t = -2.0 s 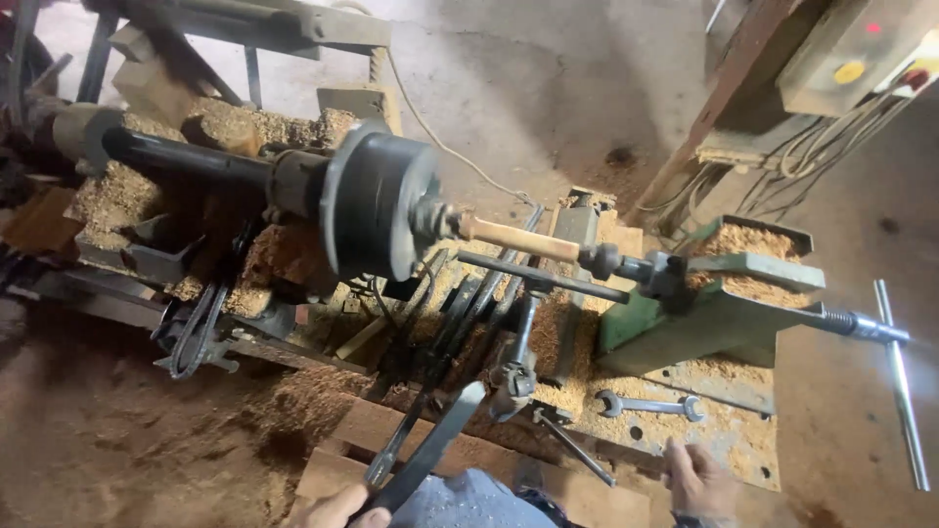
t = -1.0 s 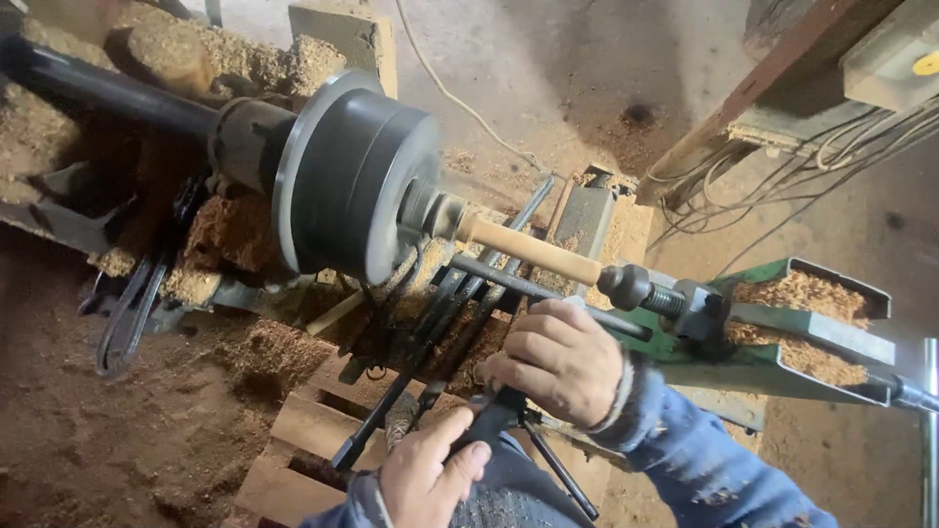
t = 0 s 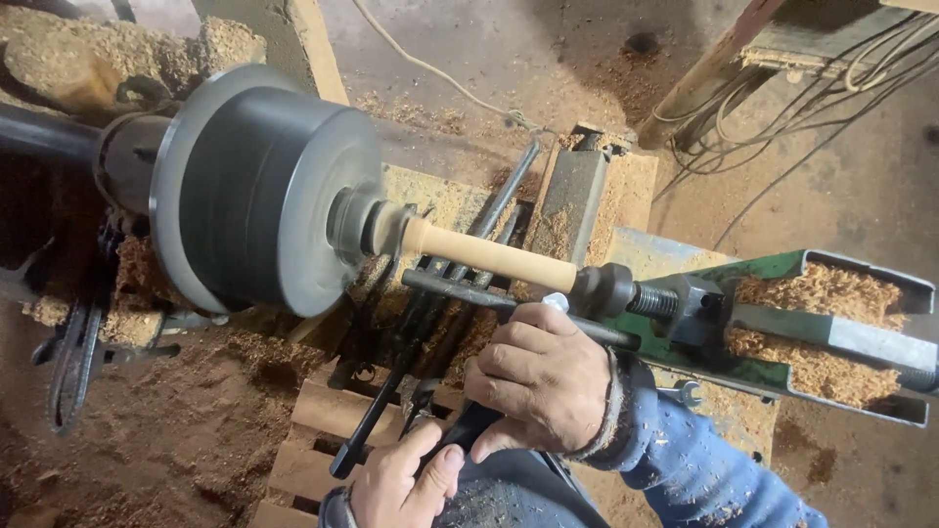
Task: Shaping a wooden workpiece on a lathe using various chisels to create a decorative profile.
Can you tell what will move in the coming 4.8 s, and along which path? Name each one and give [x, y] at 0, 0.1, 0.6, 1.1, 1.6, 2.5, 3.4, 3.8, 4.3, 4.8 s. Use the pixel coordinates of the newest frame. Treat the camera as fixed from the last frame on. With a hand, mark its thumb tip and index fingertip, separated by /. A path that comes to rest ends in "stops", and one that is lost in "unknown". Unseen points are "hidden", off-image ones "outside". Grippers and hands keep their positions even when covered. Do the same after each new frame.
flat dark steel chisel: [477, 417] [478, 415] [479, 411] [479, 410] [480, 409] [464, 405] [449, 402] [441, 398] [428, 396] [419, 393]
left hand: [456, 447]/[447, 475] [457, 443]/[445, 471] [457, 444]/[449, 467] [456, 443]/[470, 419] [456, 442]/[470, 441] [443, 438]/[460, 429] [428, 434]/[448, 432] [422, 431]/[431, 456] [412, 427]/[416, 463] [403, 423]/[429, 414]
right hand: [468, 460]/[468, 385] [469, 458]/[466, 384] [468, 450]/[463, 376] [468, 451]/[468, 379] [474, 450]/[469, 379] [449, 439]/[457, 378] [430, 431]/[418, 368] [417, 429]/[411, 368] [401, 420]/[408, 365] [381, 420]/[404, 363]

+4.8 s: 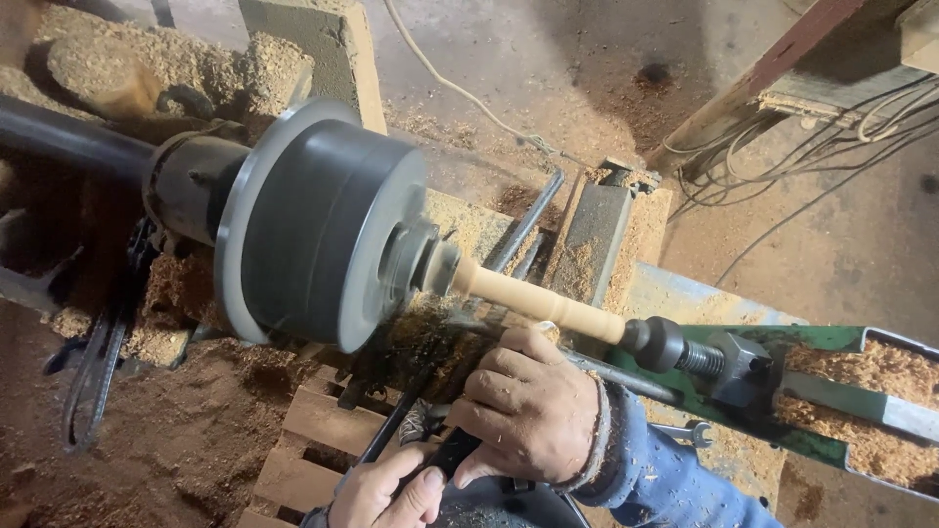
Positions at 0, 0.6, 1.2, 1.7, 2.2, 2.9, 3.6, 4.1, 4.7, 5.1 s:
flat dark steel chisel: [462, 440] [453, 436] [441, 432] [429, 430] [423, 430] [435, 433] [459, 438] [468, 440] [479, 443] [500, 445]
left hand: [437, 465]/[459, 453] [428, 463]/[451, 456] [419, 462]/[440, 453] [411, 460]/[432, 449] [407, 458]/[428, 457] [413, 459]/[431, 447] [430, 466]/[447, 448] [436, 470]/[453, 455] [445, 469]/[457, 457] [462, 469]/[457, 499]
right hand: [448, 484]/[459, 415] [440, 477]/[449, 412] [422, 471]/[432, 404] [408, 468]/[410, 399] [404, 470]/[405, 402] [426, 464]/[432, 400] [470, 470]/[466, 404] [487, 469]/[477, 408] [500, 472]/[490, 409] [526, 475]/[517, 414]

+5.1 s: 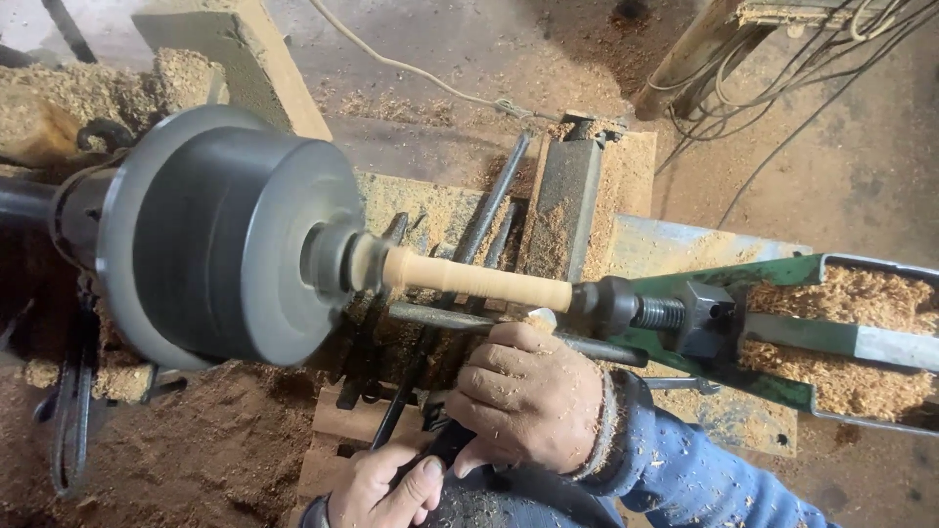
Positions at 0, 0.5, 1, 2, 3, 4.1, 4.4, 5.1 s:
flat dark steel chisel: [456, 434] [467, 437] [471, 439] [461, 438] [435, 436] [453, 433] stops
left hand: [434, 460]/[437, 489] [441, 463]/[462, 452] [446, 464]/[457, 485] [440, 464]/[445, 495] [419, 459]/[420, 498] [431, 460]/[439, 480] stops
right hand: [450, 471]/[451, 404] [469, 474]/[462, 406] [472, 479]/[469, 407] [459, 476]/[457, 407] [421, 475]/[430, 407] [453, 464]/[453, 394] stops

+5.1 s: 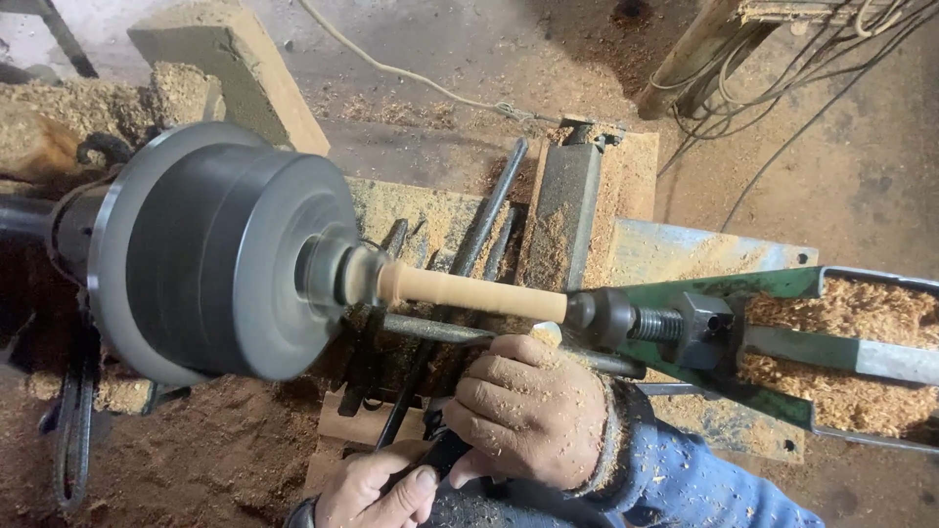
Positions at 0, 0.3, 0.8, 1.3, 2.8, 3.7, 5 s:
flat dark steel chisel: [449, 446] [427, 445] [407, 442] [405, 440] [453, 447] [453, 450] [506, 422]
left hand: [430, 471]/[441, 489] [412, 467]/[416, 503] [396, 465]/[407, 492] [389, 466]/[416, 447] [433, 467]/[454, 459] [417, 513]/[435, 473] [454, 360]/[451, 400]
right hand: [446, 482]/[449, 413] [414, 482]/[422, 412] [384, 479]/[390, 410] [377, 476]/[385, 406] [443, 474]/[442, 411] [448, 508]/[464, 508] [550, 487]/[539, 520]

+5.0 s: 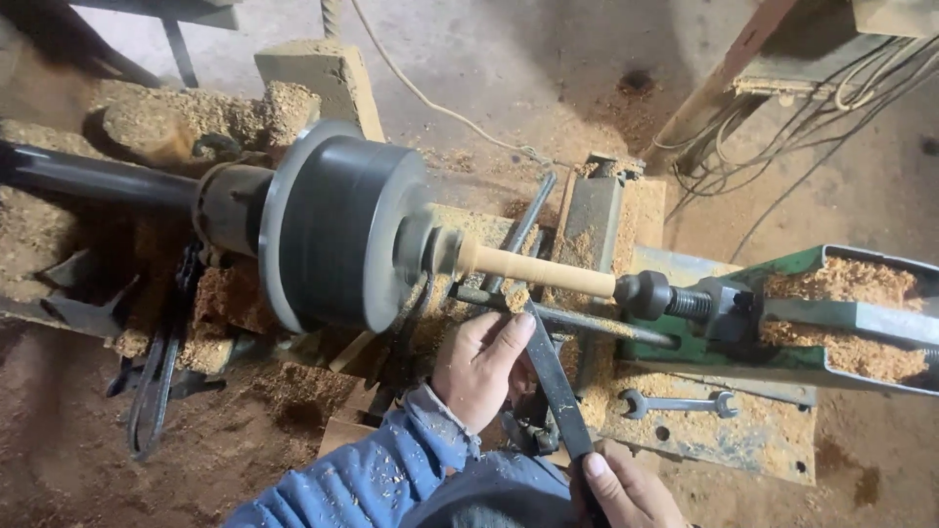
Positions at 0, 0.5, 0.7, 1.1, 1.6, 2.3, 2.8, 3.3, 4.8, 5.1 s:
flat dark steel chisel: [558, 390] [538, 388] [538, 388] [538, 388] [538, 387] [532, 385] [529, 383] [528, 383] [532, 384] [545, 388]
left hand: [527, 319]/[517, 359] [507, 316]/[504, 358] [507, 319]/[501, 360] [507, 319]/[500, 364] [502, 315]/[504, 358] [494, 314]/[502, 349] [487, 311]/[489, 351] [483, 313]/[479, 357] [488, 312]/[501, 356] [503, 317]/[514, 358]
right hand: [590, 461]/[579, 495] [571, 462]/[559, 489] [568, 460]/[558, 486] [568, 461]/[565, 495] [572, 460]/[563, 482] [565, 454]/[562, 488] [564, 453]/[564, 490] [563, 453]/[560, 484] [568, 452]/[570, 492] [578, 458]/[583, 498]

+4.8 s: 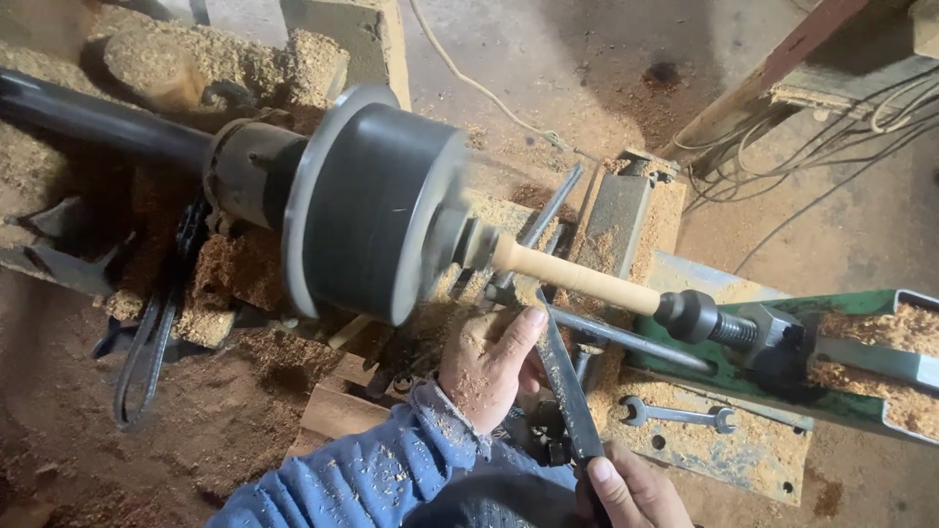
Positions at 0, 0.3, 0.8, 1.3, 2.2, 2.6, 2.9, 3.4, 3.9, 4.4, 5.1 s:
left hand: [537, 312]/[541, 359] [552, 318]/[554, 361] [558, 318]/[560, 372] [527, 310]/[531, 361] [519, 306]/[523, 357] [515, 309]/[520, 349] [517, 307]/[525, 362] [517, 308]/[523, 344] [516, 307]/[524, 361] [525, 311]/[525, 360] [547, 316]/[555, 360]
right hand: [592, 459]/[587, 499] [601, 466]/[600, 506] [604, 465]/[599, 502] [586, 452]/[588, 497] [593, 446]/[589, 481] [588, 443]/[585, 485] [589, 448]/[590, 482] [588, 448]/[581, 481] [587, 450]/[584, 485] [587, 451]/[587, 486] [603, 456]/[600, 499]

